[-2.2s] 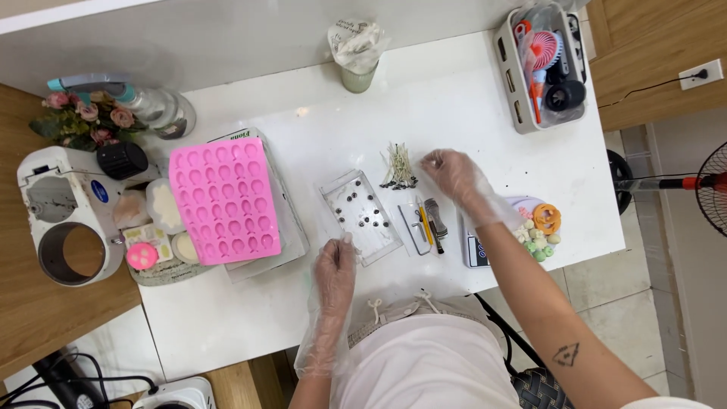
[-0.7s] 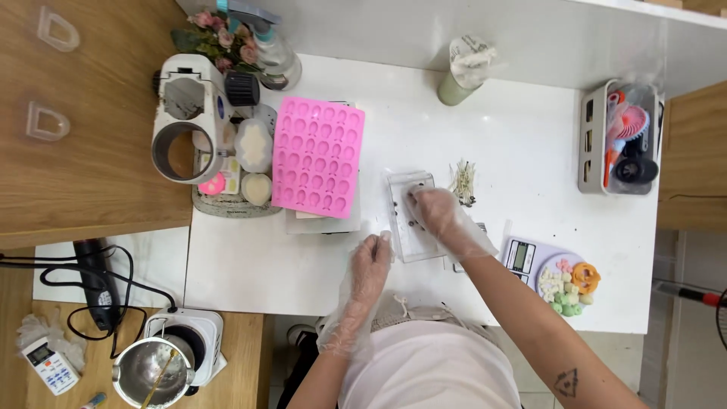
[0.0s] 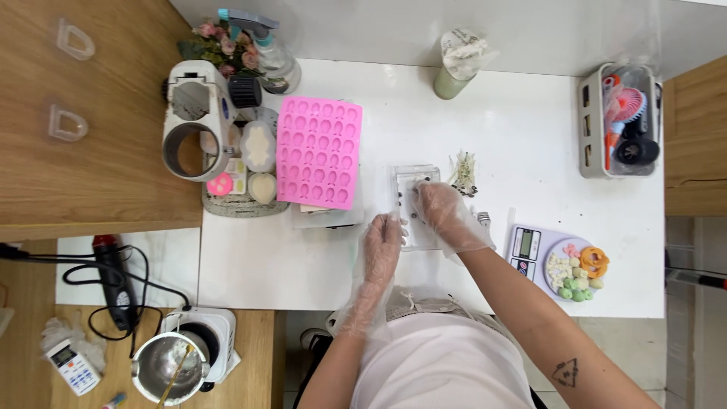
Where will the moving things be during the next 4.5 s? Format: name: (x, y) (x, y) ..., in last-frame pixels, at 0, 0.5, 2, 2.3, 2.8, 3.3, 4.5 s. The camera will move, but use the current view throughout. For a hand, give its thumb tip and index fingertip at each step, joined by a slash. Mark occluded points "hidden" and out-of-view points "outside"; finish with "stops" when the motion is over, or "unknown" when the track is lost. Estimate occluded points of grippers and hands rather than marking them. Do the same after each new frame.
left hand: (395, 216)/(401, 225) (400, 212)/(398, 216) (411, 219)/(415, 232) (410, 214)/(413, 235) (399, 205)/(402, 223) (394, 216)/(399, 230) (371, 244)/(376, 261)
right hand: (413, 192)/(420, 193) (424, 203)/(427, 199) (422, 228)/(423, 232) (464, 195)/(464, 198) (476, 155)/(486, 163) (467, 181)/(466, 176) (416, 195)/(415, 191)

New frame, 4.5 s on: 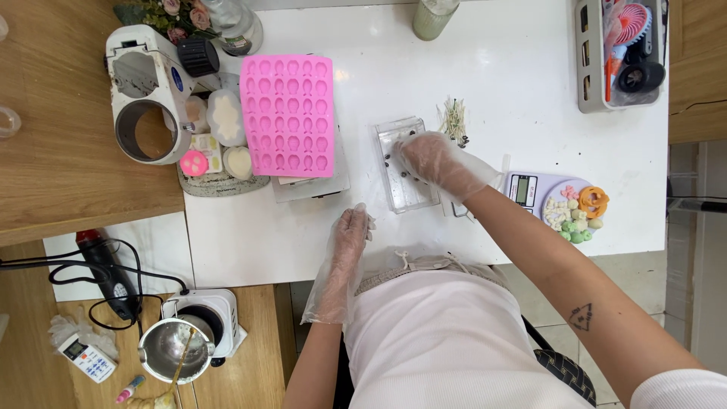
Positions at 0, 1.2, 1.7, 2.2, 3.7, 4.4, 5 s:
clear plastic box: (407, 165) (407, 165) (407, 165) (407, 165) (441, 120) (454, 98) (477, 175)
left hand: (363, 206)/(370, 222) (396, 183)/(400, 192) (424, 201)/(429, 211) (477, 204)/(481, 221) (407, 155)/(406, 162) (415, 145)/(408, 149) (403, 172)/(412, 165)
right hand: (407, 150)/(406, 146) (418, 183)/(430, 187) (437, 207)/(437, 202) (486, 207)/(483, 208) (512, 84)/(503, 91) (511, 88)/(525, 40) (532, 155)/(526, 103)

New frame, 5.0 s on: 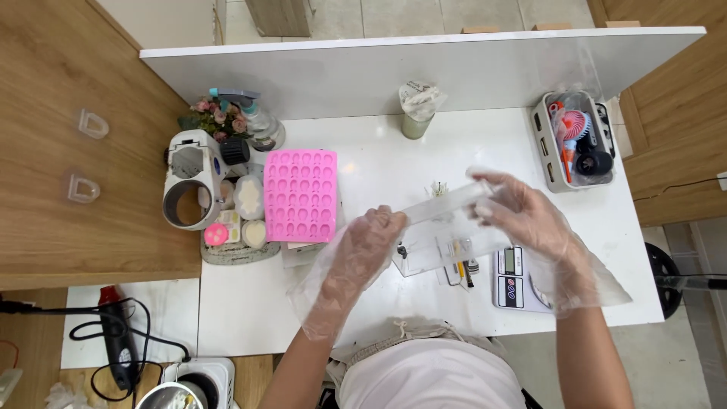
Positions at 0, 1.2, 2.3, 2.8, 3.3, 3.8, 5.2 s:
clear plastic box: (449, 231) (517, 112) (447, 76) (440, 79) (449, 70) (492, 95) (391, 285)
left hand: (387, 230)/(394, 224) (418, 105)/(407, 74) (418, 108)/(417, 99) (419, 109)/(417, 100) (418, 103)/(415, 99) (417, 102)/(408, 83) (363, 320)/(354, 311)
right hand: (482, 207)/(477, 171) (574, 101)/(549, 120) (446, 95)/(479, 61) (440, 104)/(468, 62) (449, 89)/(487, 62) (561, 67)/(530, 93) (397, 282)/(396, 294)

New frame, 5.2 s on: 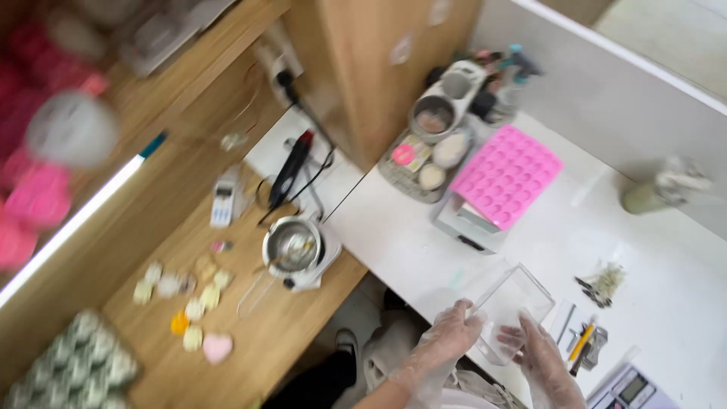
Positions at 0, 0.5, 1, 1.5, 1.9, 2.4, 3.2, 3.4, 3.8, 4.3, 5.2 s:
clear plastic box: (511, 312) (581, 326) outside outside outside outside outside outside outside outside outside
left hand: (480, 316)/(468, 305) (537, 314)/(537, 299) outside/(683, 398) outside outside outside outside outside outside outside outside
right hand: (525, 314)/(507, 324) (612, 338)/(605, 327) outside outside outside outside outside outside outside unknown

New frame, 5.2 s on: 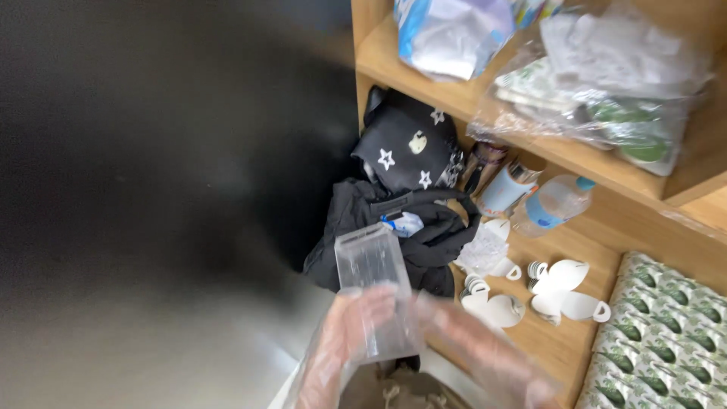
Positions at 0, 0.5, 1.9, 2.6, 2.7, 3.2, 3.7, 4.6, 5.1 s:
clear plastic box: (378, 291) (343, 266) (314, 246) (306, 256) (294, 263) (308, 301) (323, 308) (325, 304) (315, 309)
blue and white tissue pack: (454, 34) (454, 34) (454, 34) (454, 34) (454, 34) (454, 34) (454, 34) (454, 34) (386, 35)
clear plastic glove: hidden hidden hidden (344, 200) (346, 205) (293, 258) (299, 273) (303, 266) (291, 275)
left hand: (351, 290)/(381, 287) (329, 236)/(338, 231) (307, 219)/(315, 224) (298, 224)/(305, 231) (286, 231)/(295, 237) (299, 280)/(303, 272) (311, 298)/(317, 286) (316, 288)/(319, 280) (303, 295)/(310, 289)
right hand: (439, 315)/(408, 299) (403, 190)/(361, 203) (354, 176)/(314, 196) (376, 188)/(346, 197) (398, 201)/(373, 203) (439, 111)/(433, 97) (418, 75)/(414, 71) (428, 79)/(422, 75) (443, 68)/(430, 61)

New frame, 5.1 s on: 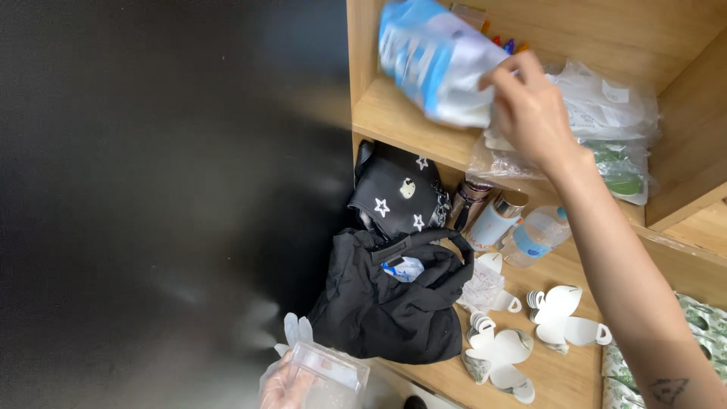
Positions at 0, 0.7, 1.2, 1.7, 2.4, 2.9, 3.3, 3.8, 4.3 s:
clear plastic box: (326, 381) (328, 375) (311, 385) outside outside hidden hidden hidden hidden
white tissue: (471, 97) (494, 55) (526, 58) (321, 358) outside outside outside hidden hidden
clear plastic glove: (295, 336) (297, 332) (292, 341) outside outside hidden hidden hidden outside
left hand: (311, 364)/(319, 353) (309, 364)/(316, 357) (289, 374)/(298, 370) outside outside unknown
right hand: (499, 99)/(483, 90) (565, 12)/(553, 14) (571, 108)/(573, 87) (333, 303)/(323, 307) outside outside unknown

